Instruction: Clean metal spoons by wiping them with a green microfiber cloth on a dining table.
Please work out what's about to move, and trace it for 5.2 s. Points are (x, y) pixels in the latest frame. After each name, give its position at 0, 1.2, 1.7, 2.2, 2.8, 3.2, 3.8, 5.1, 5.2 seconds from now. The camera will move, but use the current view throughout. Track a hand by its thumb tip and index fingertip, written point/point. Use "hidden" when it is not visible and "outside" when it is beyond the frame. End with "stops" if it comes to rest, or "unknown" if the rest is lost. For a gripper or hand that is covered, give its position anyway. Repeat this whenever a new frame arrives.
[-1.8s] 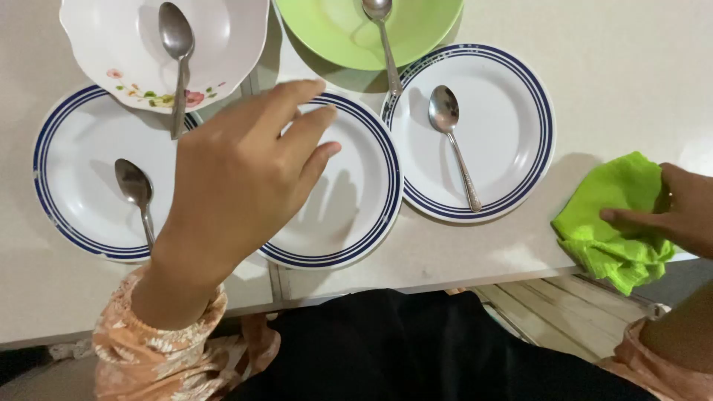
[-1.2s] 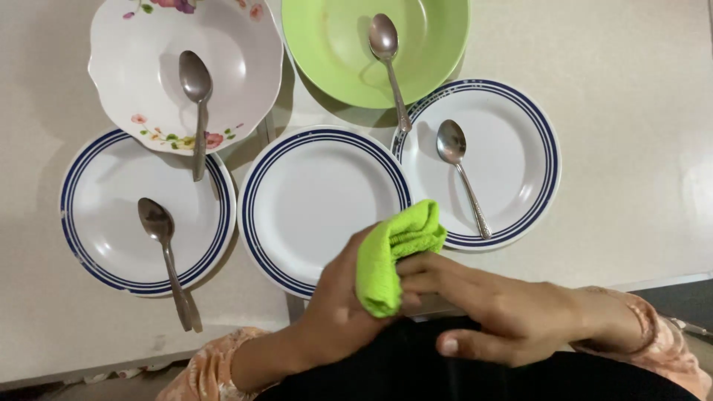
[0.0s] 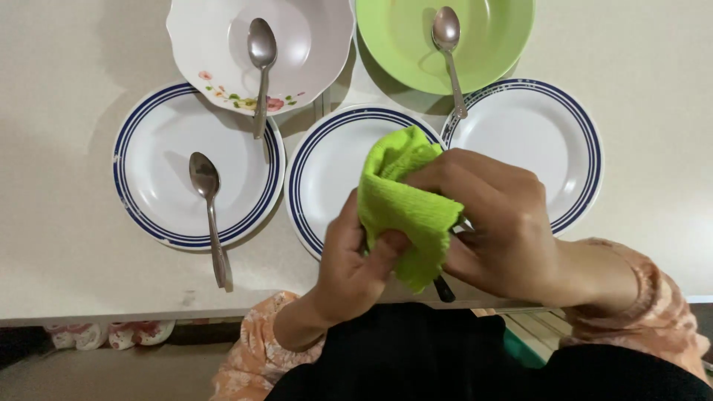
green microfiber cloth: (405, 204) (551, 165) (438, 224) (348, 147) (424, 184) (425, 116) (424, 123) (416, 183) (449, 187)
metal spoon: (451, 254) (402, 236) (375, 220) (354, 208) (378, 208) (393, 207) hidden hidden hidden
left hand: (397, 232)/(399, 200) (411, 254)/(420, 211) (398, 256)/(398, 268) (345, 219)/(357, 249) (382, 244)/(388, 240) (374, 232)/(382, 239) (365, 234)/(374, 240) (335, 223)/(343, 223) (323, 239)/(342, 245)
right hand: (399, 222)/(409, 194) (574, 137)/(636, 128) (443, 227)/(436, 205) (382, 297)/(389, 147) (426, 197)/(501, 110) (413, 168)/(478, 186) (415, 173)/(486, 202) (459, 178)/(413, 169) (443, 183)/(448, 152)

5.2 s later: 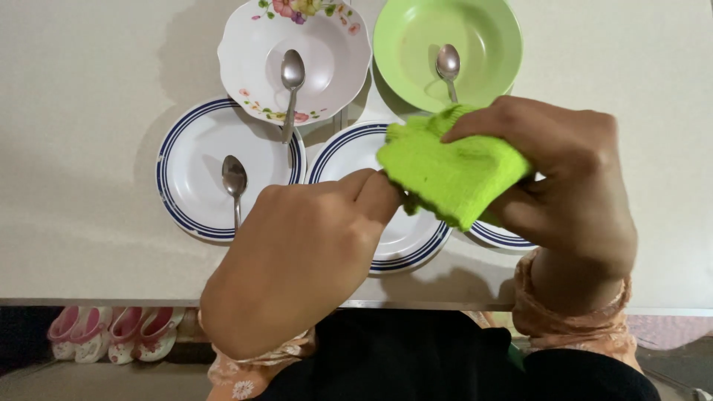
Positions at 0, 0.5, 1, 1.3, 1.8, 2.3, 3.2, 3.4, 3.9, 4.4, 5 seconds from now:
green microfiber cloth: (451, 169) (447, 158) (451, 111) (402, 109) (443, 149) (527, 115) (521, 118) (529, 128) (541, 165) (509, 175) (495, 155)
metal spoon: hidden (381, 167) (371, 144) (390, 149) (419, 156) (451, 165) (490, 118) (490, 133) (500, 173) (512, 173) (483, 158)
left hand: (345, 217)/(361, 220) (319, 195)/(359, 174) (321, 182)/(342, 168) (346, 177)/(354, 178) (334, 197)/(356, 199) (417, 187)/(430, 180) (447, 180)/(443, 172) (409, 209)/(432, 198) (435, 238)/(446, 226) (432, 230)/(442, 214) (416, 218)/(433, 199)
right hand: (447, 167)/(451, 140) (480, 155)/(452, 133) (416, 157)/(488, 73) (393, 175)/(435, 66) (447, 152)/(439, 127) (566, 131)/(564, 101) (546, 144)/(479, 109) (518, 154)/(517, 118) (592, 173)/(522, 138) (507, 180)/(464, 161) (482, 179)/(456, 164)

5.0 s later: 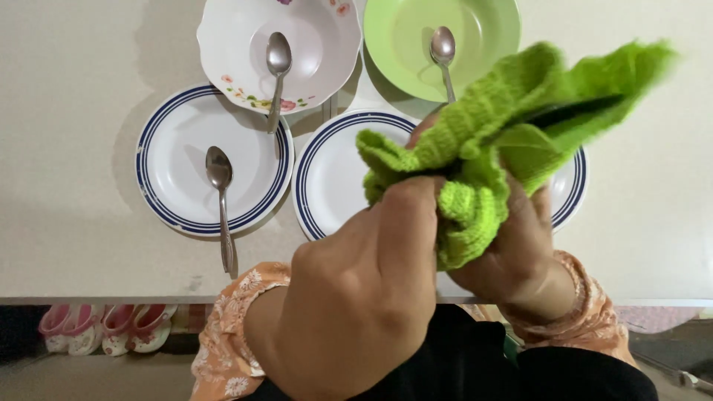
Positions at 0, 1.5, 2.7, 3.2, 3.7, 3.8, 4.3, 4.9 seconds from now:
green microfiber cloth: (501, 139) (518, 109) (515, 86) (515, 88) (530, 98) (499, 98) (479, 99) (504, 98)
metal spoon: (490, 143) (449, 133) hidden hidden (471, 126) (462, 116) (452, 116) (444, 134)
left hand: (417, 208)/(435, 188) (428, 166)/(416, 173) (453, 144)/(454, 97) (451, 147)/(447, 134) (456, 155)/(448, 148) (451, 149)/(439, 140) (438, 149)/(426, 148) (437, 165)/(429, 158)
right hand: (487, 165)/(459, 149) (540, 100)/(557, 65) (500, 90)/(458, 91) (507, 74)/(477, 88) (572, 101)/(618, 59) (536, 91)/(514, 65) (515, 66)/(493, 62) (493, 92)/(513, 70)

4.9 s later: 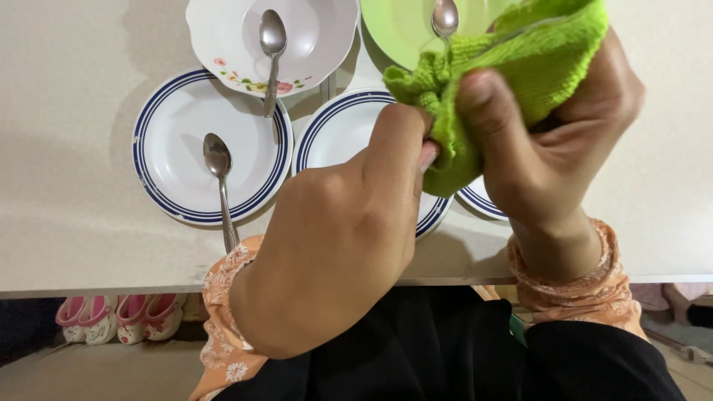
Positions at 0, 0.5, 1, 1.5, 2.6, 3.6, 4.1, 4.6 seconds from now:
green microfiber cloth: (501, 78) (473, 92) (545, 117) (465, 204) (534, 139) (431, 195) (540, 201) (558, 224)
metal spoon: (437, 120) (432, 126) (454, 155) (471, 131) (480, 141) (393, 166) (444, 214) (469, 238)
left hand: (430, 155)/(421, 148) (408, 162)/(403, 167) (433, 241)/(425, 178) (454, 189)/(440, 175) (426, 206)/(434, 169) (340, 244)/(356, 213) (439, 236)/(449, 210) (399, 194)/(368, 166)
right hand: (489, 72)/(511, 47) (479, 77)/(464, 76) (689, 73)/(598, 53) (527, 106)/(439, 75) (556, 138)/(625, 32) (424, 180)/(420, 122) (617, 97)/(598, 40) (500, 183)/(511, 213)

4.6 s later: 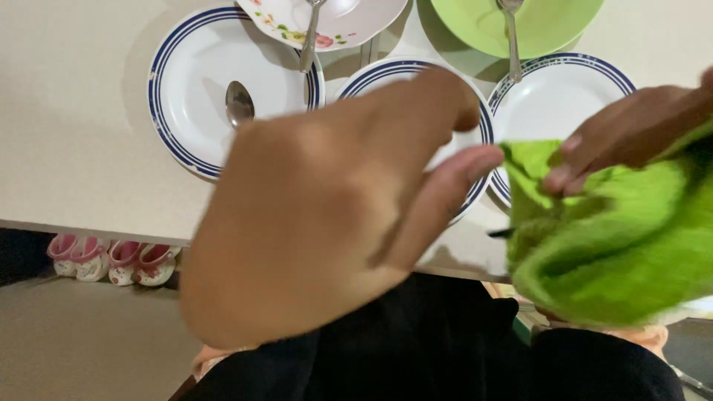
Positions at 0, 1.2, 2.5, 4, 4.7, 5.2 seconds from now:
green microfiber cloth: (607, 234) (463, 228) (479, 313) (482, 275) (567, 195) outside
metal spoon: (504, 234) hidden (412, 111) (419, 176) stops
metal spoon: (238, 109) hidden hidden (235, 123) (313, 98) (380, 109)
left hand: (498, 181)/(466, 143) (447, 145)/(413, 150) outside/(386, 18) (261, 126)/(239, 126) (328, 104)/(317, 103) (517, 195)/(561, 168)
right hand: (552, 182)/(553, 214) (448, 157)/(468, 175) (463, 300)/(498, 284) (461, 271)/(506, 245) (573, 180)/(589, 73) outside

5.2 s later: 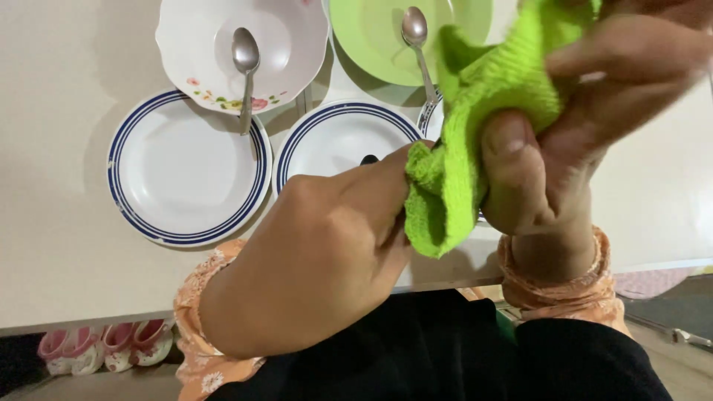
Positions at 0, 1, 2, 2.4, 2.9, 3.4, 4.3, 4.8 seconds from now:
green microfiber cloth: (485, 123) (429, 183) (415, 202) (424, 155) (427, 161) (412, 168) (387, 179) (417, 210)
metal spoon: (273, 174) (396, 180) (381, 190) (356, 179) (341, 158) (326, 136) hidden hidden
left hand: (397, 221)/(420, 194) (346, 239)/(379, 177) (325, 252)/(360, 198) (277, 249)/(345, 176) (303, 225)/(364, 167) (310, 193)/(311, 177) (327, 242)/(338, 238) (333, 257)/(345, 236)
right hand: (508, 98)/(579, 51) (397, 200)/(428, 139) (414, 196)/(394, 174) (416, 157)/(436, 131) (415, 152)/(430, 116) unknown

